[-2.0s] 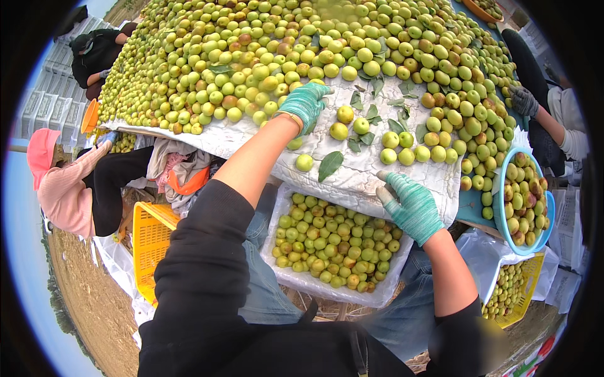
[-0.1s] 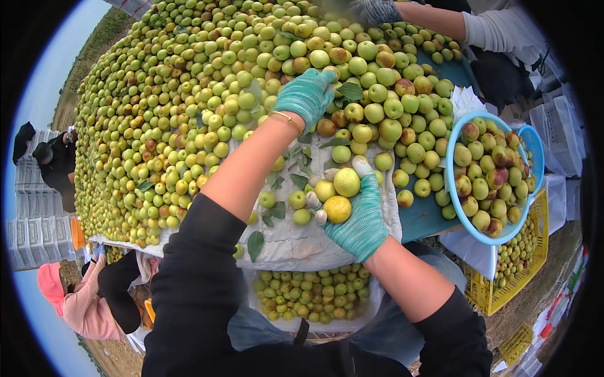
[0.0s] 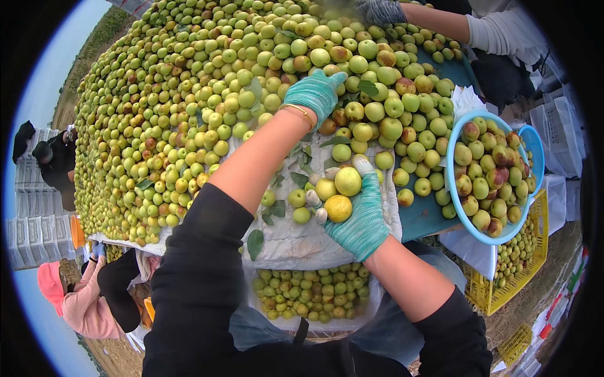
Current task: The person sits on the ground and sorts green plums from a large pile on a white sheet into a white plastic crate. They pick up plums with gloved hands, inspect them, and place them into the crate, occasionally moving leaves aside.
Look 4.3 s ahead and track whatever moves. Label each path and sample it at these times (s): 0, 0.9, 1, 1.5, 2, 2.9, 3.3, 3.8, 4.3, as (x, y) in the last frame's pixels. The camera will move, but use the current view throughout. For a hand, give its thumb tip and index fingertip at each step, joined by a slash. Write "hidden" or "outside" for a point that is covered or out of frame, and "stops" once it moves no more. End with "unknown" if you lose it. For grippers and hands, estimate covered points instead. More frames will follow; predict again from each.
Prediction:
handful of yellow-green plums: (337, 193) (320, 293) (321, 299) (510, 274) (504, 189) hidden hidden hidden hidden
yellow plum with red blush: (331, 72) (310, 309) (316, 311) hidden hidden hidden hidden hidden hidden
left hand: (335, 95)/(336, 77) (291, 276)/(327, 277) (290, 279)/(328, 278) (373, 236)/(375, 210) (361, 230)/(368, 203) (341, 132)/(353, 108) (308, 149)/(297, 126) (398, 120)/(395, 107) (369, 145)/(371, 115)
right hand: (364, 158)/(328, 171) (318, 295)/(311, 269) (315, 321)/(303, 284) (520, 263)/(510, 255) (514, 193)/(505, 186) (342, 262)/(352, 256) (316, 246)/(326, 241) (313, 246)/(319, 236) (322, 223)/(325, 221)

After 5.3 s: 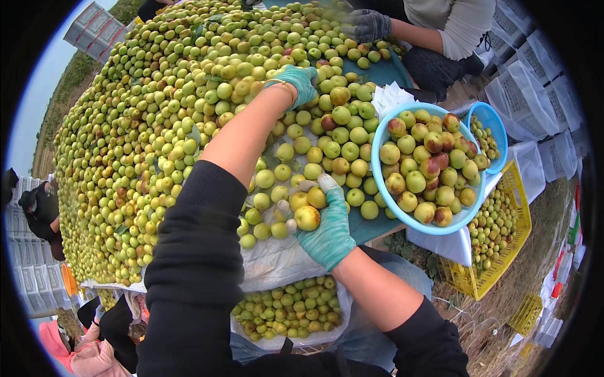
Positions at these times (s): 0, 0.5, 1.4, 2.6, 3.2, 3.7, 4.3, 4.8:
handful of yellow blushed plums: (307, 206) (307, 233) (290, 320) hidden hidden hidden hidden hidden
yellow-green plum: hidden (291, 137) (258, 324) hidden hidden hidden hidden hidden
red-brown plum: hidden hidden hidden (239, 314) (251, 300) stops
red and green plum: hidden hidden hidden hidden (265, 286) (267, 281) (272, 281) (282, 281)
left hand: (320, 99)/(318, 79) (310, 161)/(299, 135) (262, 333)/(255, 316) (247, 316)/(238, 306) (258, 303)/(250, 294) (244, 292)/(240, 281) (238, 283)/(236, 279) (239, 298)/(231, 281)
right hand: (326, 176)/(303, 186) (334, 194)/(284, 206) (282, 329)/(288, 317) (251, 293)/(243, 282) (268, 292)/(264, 278) (267, 287)/(266, 273) (274, 288)/(272, 272) (281, 290)/(282, 275)

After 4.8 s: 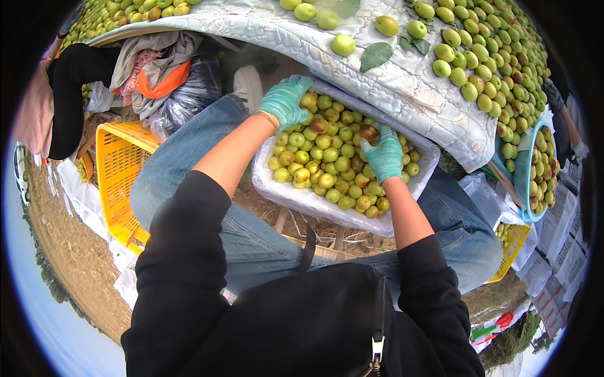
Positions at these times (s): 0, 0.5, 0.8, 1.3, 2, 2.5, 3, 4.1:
handful of green and yellow plums: hidden hidden hidden hidden hidden (452, 52) (467, 60) (490, 55)
left hand: (302, 116)/(310, 90) (305, 159)/(309, 154) (317, 151)/(318, 141) outside outside outside outside outside
right hand: (361, 140)/(372, 126) (324, 115)/(322, 100) (377, 171)/(376, 156) (408, 133)/(426, 151) (431, 78)/(433, 99) (464, 55)/(442, 55) (477, 53)/(459, 38) (516, 54)/(466, 23)

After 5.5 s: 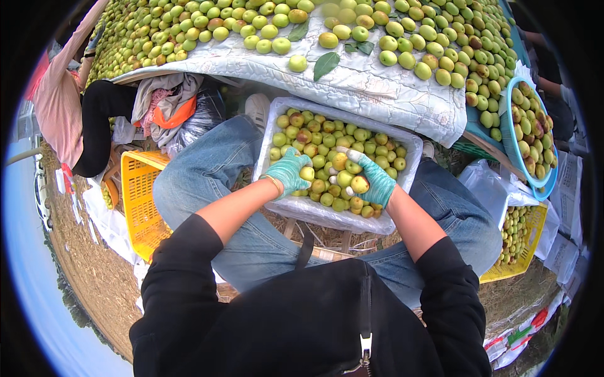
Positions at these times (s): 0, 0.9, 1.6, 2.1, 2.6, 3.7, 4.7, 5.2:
red-blushed plum: hidden (343, 173) (307, 129) (290, 113) hidden hidden hidden hidden
red and yellow plum: hidden (307, 173) (291, 144) (296, 146) hidden hidden hidden hidden
reddish plum: hidden hidden hidden hidden hidden hidden (346, 133) (303, 126)
left hand: (306, 186)/(309, 163) (286, 179)/(286, 167) (293, 153)/(288, 134) (294, 156)/(293, 137) (293, 121)/(295, 108) (292, 123)/(300, 108) (289, 123)/(295, 107) (287, 123)/(296, 106)
right hand: (351, 152)/(339, 150) (333, 185)/(340, 164) (303, 139)/(308, 121) (296, 120)/(294, 106) (364, 167)/(364, 155) (309, 147)/(318, 136) (339, 139)/(346, 124) (297, 135)/(305, 119)

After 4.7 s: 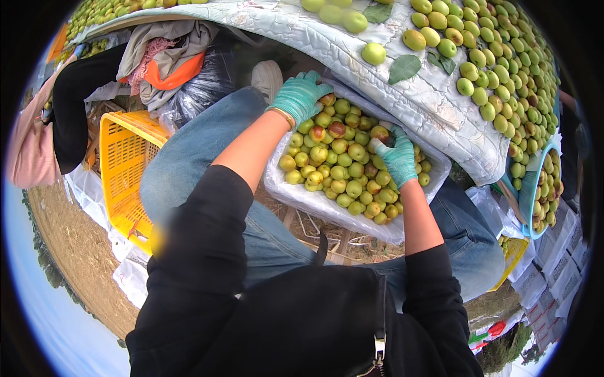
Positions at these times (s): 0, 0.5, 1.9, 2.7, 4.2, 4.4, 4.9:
reddish plum: (379, 134) (337, 116) hidden hidden hidden hidden hidden
left hand: (318, 106)/(329, 89) (315, 106)/(330, 89) outside outside unknown
right hand: (372, 140)/(381, 124) (330, 127)/(341, 108) (417, 146)/(416, 129) (408, 118)/(407, 104) (496, 95)/(482, 90) (494, 101)/(483, 106) (492, 97)/(474, 106)

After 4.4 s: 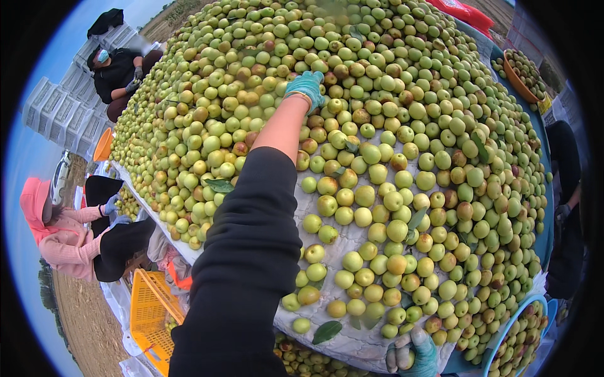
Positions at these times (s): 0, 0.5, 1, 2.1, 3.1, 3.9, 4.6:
large green plum: hidden (318, 120) (143, 278) hidden hidden hidden hidden
handful of green plums: (408, 359) (393, 368) (375, 372) (368, 365) (376, 364) (358, 358) (367, 367)
left hand: (322, 100)/(320, 78) (327, 136)/(323, 105) (153, 287)/(132, 262) (252, 154)/(242, 141) (291, 140)/(281, 124) (324, 182)/(316, 167) (355, 138)/(350, 135)
right hand: (418, 334)/(402, 344) (407, 340)/(383, 353) (383, 344)/(365, 354) (376, 337)/(358, 349) (384, 336)/(364, 349) (395, 334)/(352, 343) (402, 343)/(355, 353)

